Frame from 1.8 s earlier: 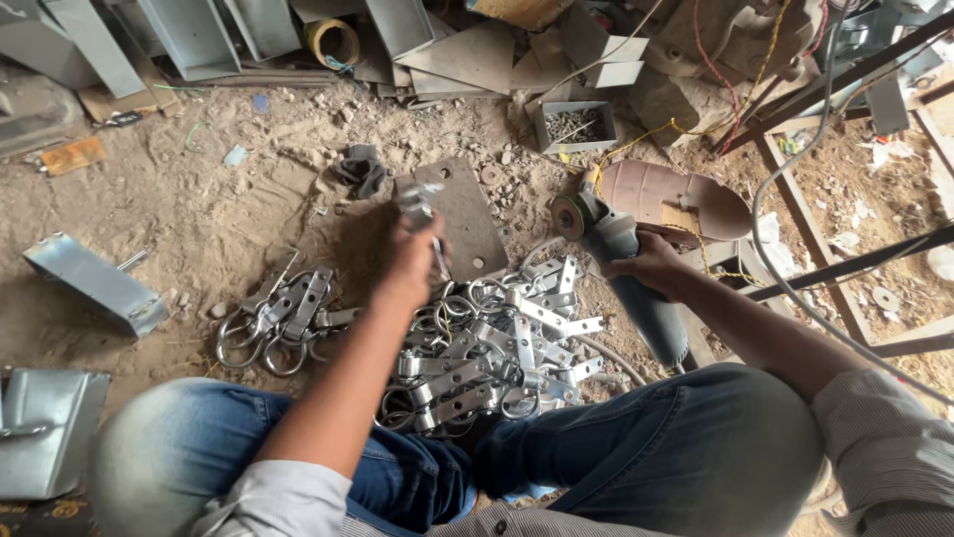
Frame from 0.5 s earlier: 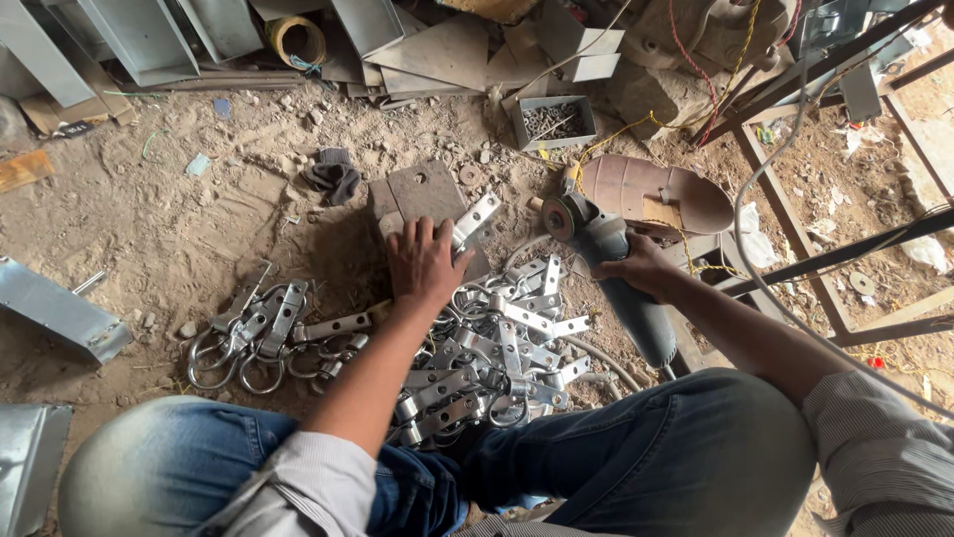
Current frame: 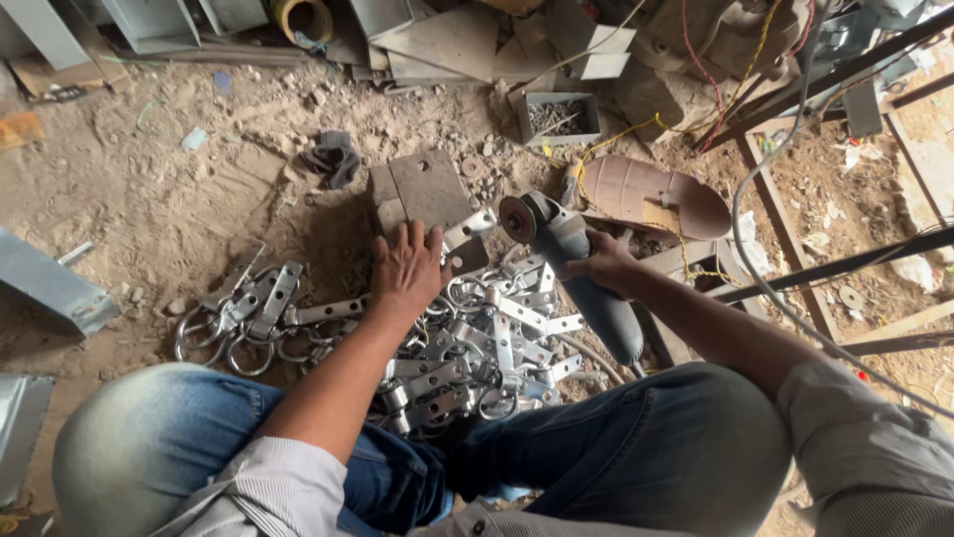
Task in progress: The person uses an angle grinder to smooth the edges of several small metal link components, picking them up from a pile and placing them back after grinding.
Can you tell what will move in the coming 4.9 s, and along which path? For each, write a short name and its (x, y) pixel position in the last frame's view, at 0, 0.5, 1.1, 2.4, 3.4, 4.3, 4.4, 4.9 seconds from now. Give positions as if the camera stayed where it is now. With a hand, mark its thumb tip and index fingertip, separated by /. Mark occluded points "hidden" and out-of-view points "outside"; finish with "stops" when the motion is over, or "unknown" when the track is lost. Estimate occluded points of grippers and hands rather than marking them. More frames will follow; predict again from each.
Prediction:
metal link with ring: (452, 239) (462, 237) (466, 236) (466, 236) (472, 239) stops
left hand: (449, 263)/(432, 228) (458, 261)/(447, 229) (461, 254)/(449, 231) (467, 254)/(451, 233) (473, 254)/(457, 238) stops
right hand: (558, 274)/(571, 237) (559, 277)/(566, 245) (557, 280)/(560, 246) (555, 277)/(555, 250) (560, 276)/(553, 241) (554, 269)/(554, 234) stops

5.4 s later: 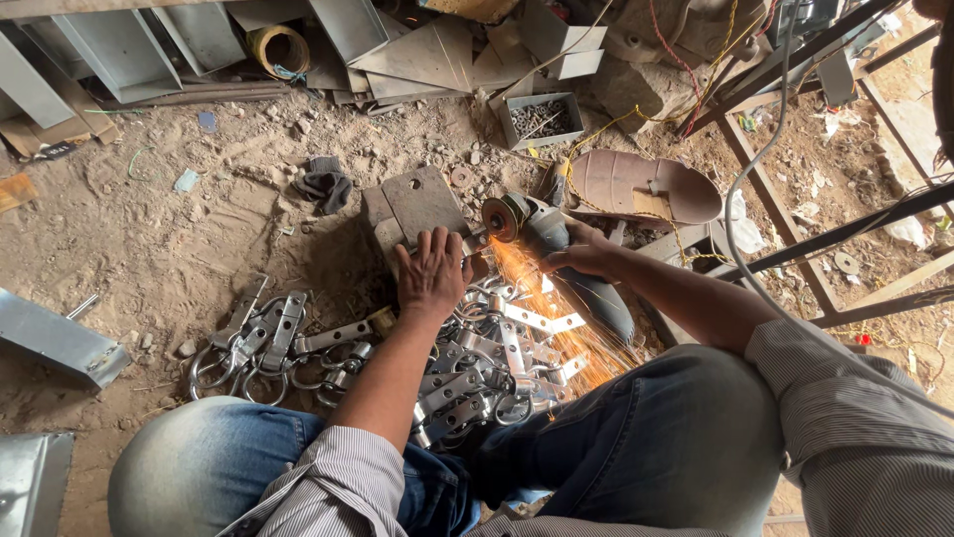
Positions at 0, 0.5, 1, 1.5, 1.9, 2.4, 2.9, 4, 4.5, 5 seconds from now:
angle grinder: (565, 263) (570, 268) (571, 274) (574, 276) (568, 270) (566, 264) (568, 267) (567, 264) (595, 260) (592, 257)
left hand: (468, 260)/(450, 244) (466, 259)/(450, 245) (463, 259)/(448, 246) (464, 259)/(448, 245) (464, 261)/(448, 246) (465, 260)/(449, 243) (464, 259)/(448, 244) (461, 257)/(446, 240) (458, 271)/(442, 240) (435, 252)/(430, 260)
right hand: (544, 267)/(546, 236) (550, 275)/(549, 240) (553, 280)/(551, 247) (558, 282)/(556, 251) (549, 275)/(550, 243) (544, 269)/(543, 234) (551, 273)/(543, 230) (549, 269)/(543, 231) (576, 263)/(584, 235) (568, 260)/(574, 234)

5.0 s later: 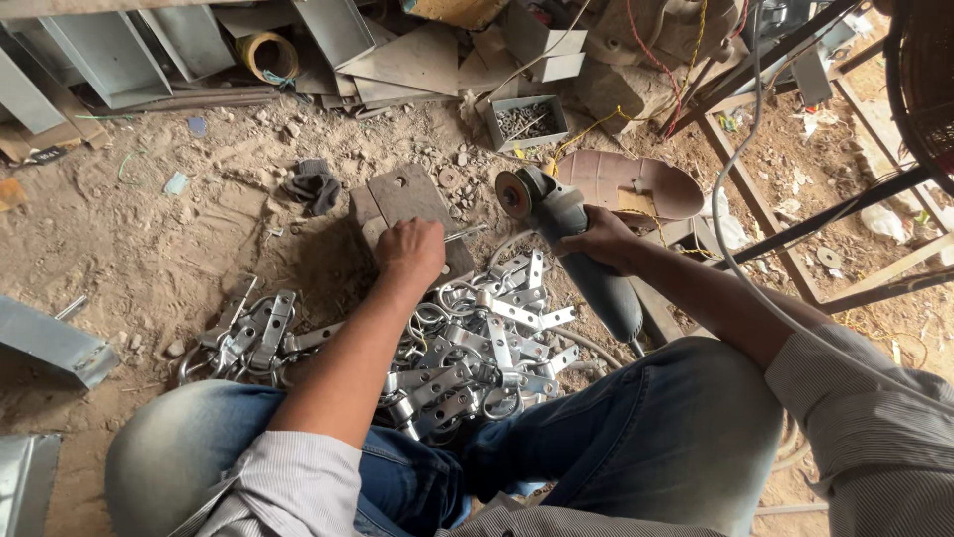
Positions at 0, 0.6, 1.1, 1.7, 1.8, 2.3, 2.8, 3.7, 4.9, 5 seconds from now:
angle grinder: (580, 249) (566, 258) (546, 251) (551, 261) (551, 261) (554, 267) (550, 251) (546, 256) (555, 266) (555, 269)
left hand: (425, 245)/(420, 254) (416, 226)/(408, 245) (430, 240)/(423, 251) (433, 239)/(425, 256) (433, 238)/(425, 256) (432, 235)/(427, 255) (426, 240)/(430, 223) (447, 258)/(436, 242) (450, 259)/(438, 251) (450, 262)/(438, 251)
right hand: (557, 252)/(562, 227) (545, 263)/(549, 233) (527, 254)/(547, 219) (529, 267)/(539, 238) (530, 266)/(540, 238) (531, 271)/(537, 243) (530, 256)/(542, 226) (523, 263)/(534, 238) (531, 268)/(542, 234) (537, 275)/(535, 243)

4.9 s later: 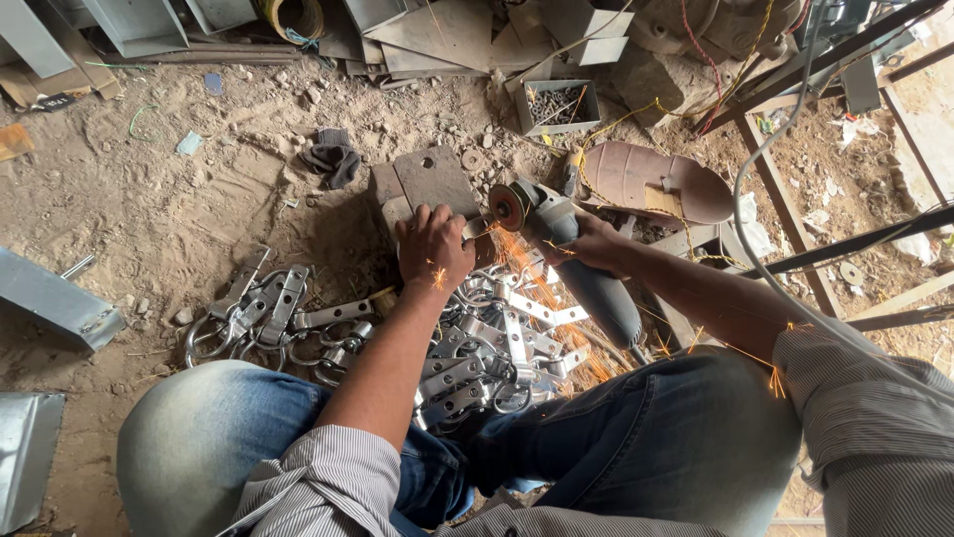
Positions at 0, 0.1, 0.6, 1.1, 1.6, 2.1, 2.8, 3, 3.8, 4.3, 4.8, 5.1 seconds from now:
right hand: (549, 257)/(562, 222) (555, 265)/(555, 231) (559, 269)/(560, 237) (559, 269)/(558, 237) (560, 270)/(555, 240) (561, 269)/(560, 236) (555, 259)/(555, 229) (559, 262)/(562, 233) stops

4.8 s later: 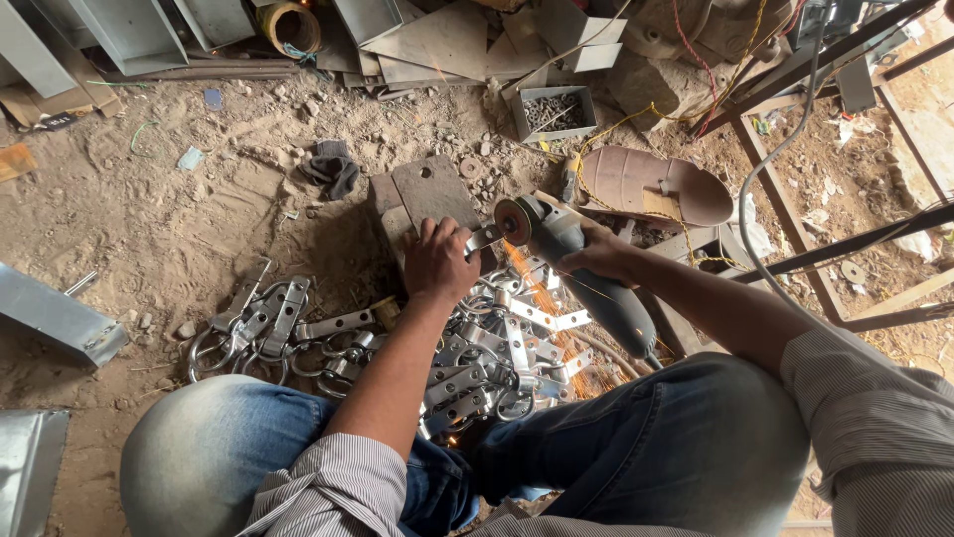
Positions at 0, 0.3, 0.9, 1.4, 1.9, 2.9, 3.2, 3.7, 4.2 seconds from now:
angle grinder: (580, 267) (581, 267) (574, 256) (582, 267) (595, 256) (590, 253) (610, 250) (611, 225) (560, 265)
metal link with ring: (473, 242) (472, 241) (473, 242) (472, 241) (436, 244) (277, 275) (260, 284) stops
left hand: (477, 254)/(464, 243) (476, 252)/(463, 244) (476, 252)/(463, 242) (476, 254)/(463, 245) (435, 260)/(420, 238) (284, 270)/(264, 270) (397, 361)/(386, 334) (547, 367)/(529, 323) (597, 364)/(572, 328)
right hand: (562, 270)/(563, 242) (563, 271)/(561, 243) (555, 258)/(562, 233) (561, 271)/(564, 246) (575, 254)/(581, 234) (568, 256)/(579, 237) (588, 255)/(598, 229) (588, 219)/(595, 212) (561, 252)/(545, 264)

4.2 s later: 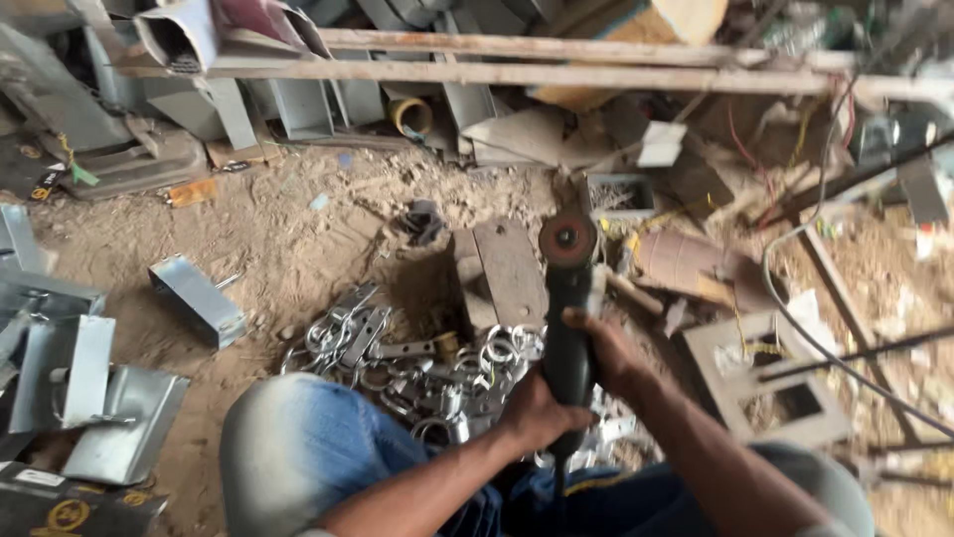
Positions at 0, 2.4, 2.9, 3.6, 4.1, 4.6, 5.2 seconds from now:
angle grinder: (568, 328) hidden hidden (503, 315) (492, 320) (496, 317) (497, 311)

